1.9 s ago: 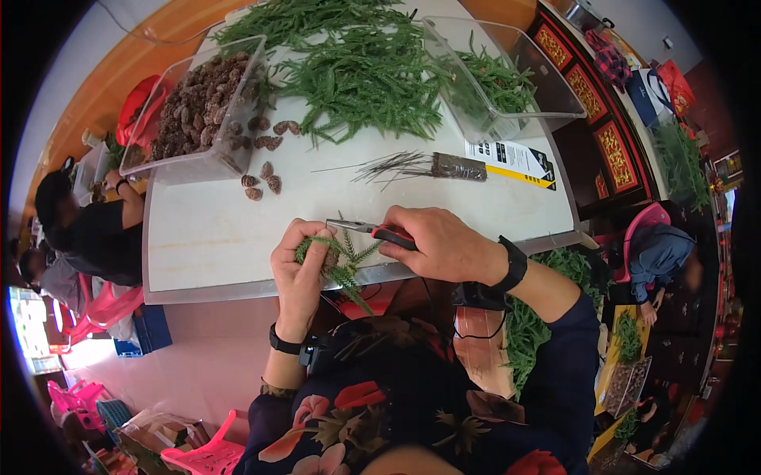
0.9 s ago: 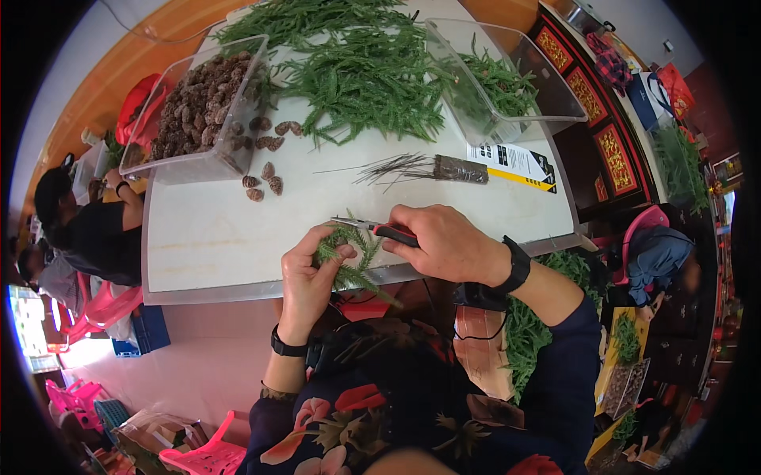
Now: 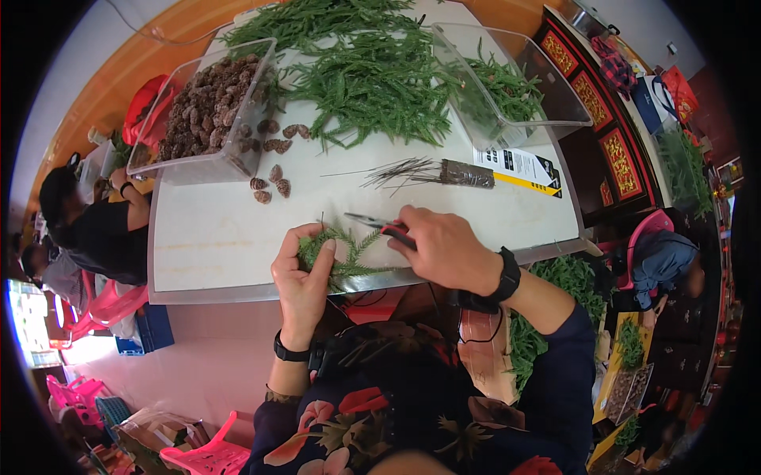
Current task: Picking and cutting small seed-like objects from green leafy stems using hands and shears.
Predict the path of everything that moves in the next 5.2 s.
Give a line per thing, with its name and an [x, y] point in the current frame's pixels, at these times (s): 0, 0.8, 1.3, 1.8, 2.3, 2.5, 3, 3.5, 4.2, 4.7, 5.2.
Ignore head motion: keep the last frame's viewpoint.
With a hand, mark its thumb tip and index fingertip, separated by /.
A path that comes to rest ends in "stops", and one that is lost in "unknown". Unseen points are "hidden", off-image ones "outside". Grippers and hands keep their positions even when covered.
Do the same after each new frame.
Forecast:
red and black needle-nose pliers: [388, 228] [375, 235] [377, 234] [377, 235] [358, 218] [364, 215] [367, 234] [373, 236] [375, 246] [382, 242] [382, 251]
green artificial pine sprig: [339, 255] [337, 255] [341, 258] [341, 259] [332, 257] [316, 257] [305, 266] [318, 264] [329, 273] [333, 281] [335, 285]
left hand: [330, 244]/[322, 230] [330, 247]/[321, 228] [333, 249]/[325, 227] [334, 251]/[327, 232] [326, 239]/[331, 224] [312, 238]/[311, 222] [298, 249]/[295, 234] [313, 248]/[311, 232] [320, 249]/[322, 235] [327, 254]/[335, 241] [331, 258]/[341, 247]
right hand: [393, 248]/[406, 230] [375, 252]/[391, 233] [378, 253]/[396, 234] [379, 252]/[399, 233] [388, 207]/[383, 196] [378, 209]/[372, 192] [348, 261]/[363, 239] [362, 261]/[376, 239] [374, 270]/[388, 253] [380, 261]/[392, 238] [384, 276]/[395, 256]

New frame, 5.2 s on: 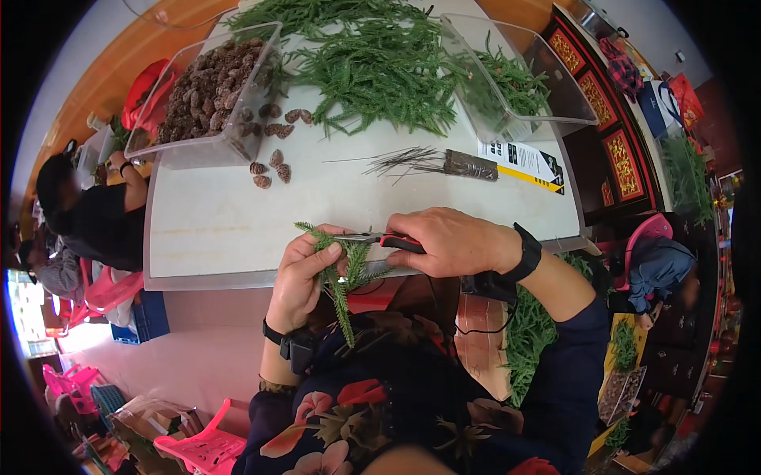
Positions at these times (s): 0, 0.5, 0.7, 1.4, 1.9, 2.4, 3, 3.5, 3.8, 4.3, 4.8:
red and black needle-nose pliers: [384, 240] [384, 233] [385, 232] [382, 238] [377, 234] [418, 210] [426, 200] stops
green artificial pine sprig: [340, 272] [348, 264] [352, 265] [350, 270] [350, 265] [330, 253] [297, 263] [280, 245] [286, 235] [422, 142] hidden
left hand: [337, 243]/[346, 232] [345, 236]/[352, 226] [350, 236]/[355, 227] [348, 241]/[353, 231] [353, 233]/[360, 223] [330, 225]/[330, 220] [291, 244]/[289, 232] [284, 235]/[274, 213] [288, 239]/[285, 226] [292, 241]/[299, 218] [276, 217]/[271, 203]
right hand: [392, 264]/[403, 243] [399, 256]/[414, 237] [399, 255]/[416, 234] [403, 260]/[409, 236] [399, 249]/[404, 226] [415, 226]/[426, 197] [358, 286]/[371, 223] [281, 223]/[290, 221] [290, 211]/[294, 217] [456, 122]/[437, 124] [439, 122]/[429, 136]

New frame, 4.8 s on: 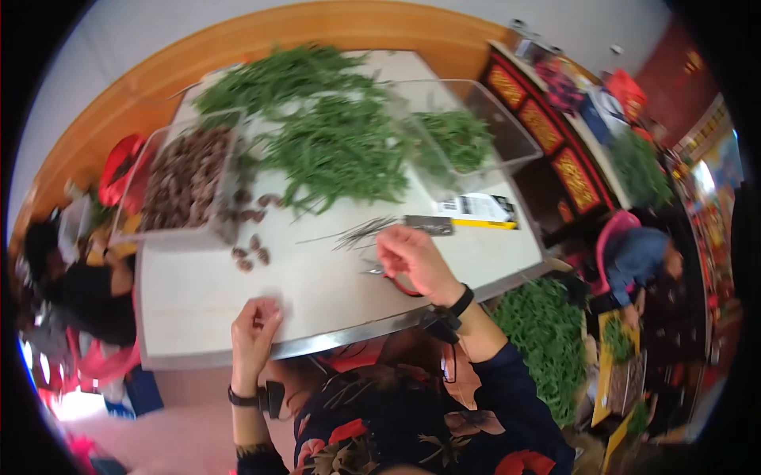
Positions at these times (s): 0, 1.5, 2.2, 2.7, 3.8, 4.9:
small brown pine cone: [264, 255] [312, 223] [303, 229] [308, 227] [314, 233] [309, 238]
left hand: [278, 316]/[272, 306] [346, 201]/[340, 183] [323, 196]/[315, 185] [322, 197]/[316, 186] [329, 194]/[314, 173] [336, 195]/[327, 181]
right hand: [380, 239]/[375, 249] [372, 182]/[370, 178] [366, 203]/[363, 200] [361, 196]/[360, 195] [350, 178]/[347, 172] [347, 188]/[346, 182]

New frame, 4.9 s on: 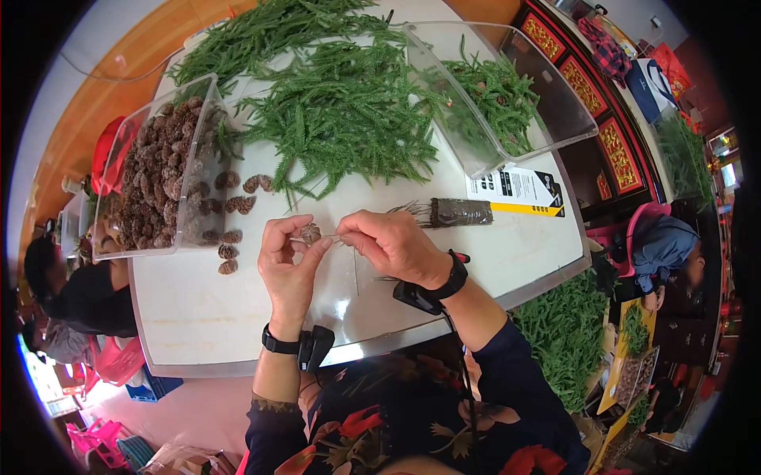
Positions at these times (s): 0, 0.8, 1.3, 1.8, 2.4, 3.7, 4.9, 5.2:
small brown pine cone: [310, 233] [310, 233] [319, 229] [328, 227] [342, 226] [357, 218] [367, 226] [364, 227]
thin brown wire: [333, 239] [326, 244] [336, 238] [346, 233] [359, 227] [373, 217] [368, 221] [365, 221]
left hand: [328, 242]/[310, 219] [324, 241]/[309, 222] [333, 237]/[320, 217] [342, 234]/[328, 215] [357, 237]/[341, 212] [346, 219]/[353, 203] [356, 225]/[369, 215] [355, 223]/[366, 217]
right hand: [346, 238]/[344, 229] [338, 250]/[333, 249] [347, 243]/[346, 242] [356, 238]/[355, 237] [365, 230]/[363, 224] [382, 221]/[385, 217] [390, 220]/[389, 217] [388, 221]/[386, 218]

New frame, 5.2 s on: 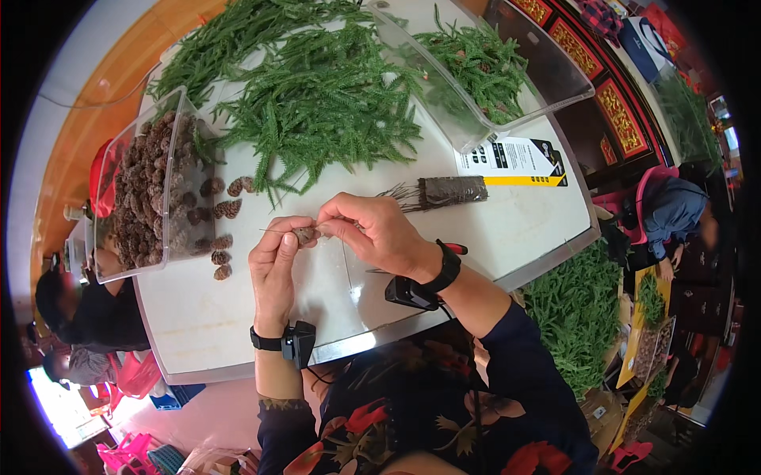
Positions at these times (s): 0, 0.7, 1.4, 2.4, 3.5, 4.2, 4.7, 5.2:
small brown pine cone: [304, 235] [290, 236] [293, 249] [306, 251] [299, 239] stops
thin brown wire: [302, 229] [302, 216] [279, 225] hidden [295, 214] stops
left hand: [292, 233]/[308, 223] [272, 230]/[295, 223] [306, 242]/[309, 242] [316, 249]/[308, 242] [308, 238]/[302, 229] [281, 228]/[294, 207] [294, 233]/[308, 218] [304, 230]/[305, 234]
right hand: [325, 226]/[323, 223] [332, 215]/[326, 207] [311, 233]/[302, 235] [310, 234]/[298, 228] [316, 230]/[315, 220] [314, 224]/[311, 219] stops

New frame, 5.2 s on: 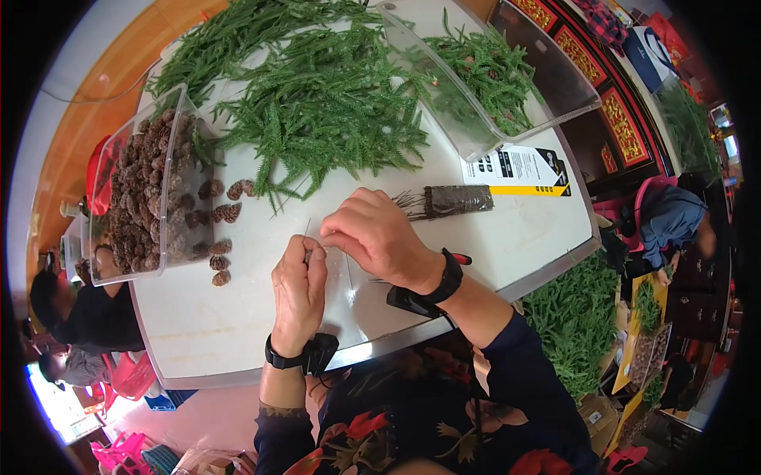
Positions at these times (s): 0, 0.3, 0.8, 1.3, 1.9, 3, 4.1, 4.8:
small brown pine cone: [309, 254] [305, 256] hidden hidden [331, 274] [322, 253] [315, 248] [314, 270]
thin brown wire: [308, 227] [303, 227] hidden hidden [336, 240] [326, 232] [320, 235] [319, 254]
left hand: [316, 250]/[317, 254] [316, 250]/[320, 255] [315, 254]/[317, 250] [328, 255]/[334, 253] [322, 266]/[344, 274] [321, 247]/[333, 250] [310, 241]/[321, 249] [308, 265]/[324, 263]
right hand: [329, 244]/[329, 235] [327, 246]/[312, 232] [316, 252]/[294, 241] [329, 244]/[325, 250] [336, 250]/[336, 261] [335, 233]/[332, 233] [339, 228]/[328, 226] [326, 253]/[319, 246]

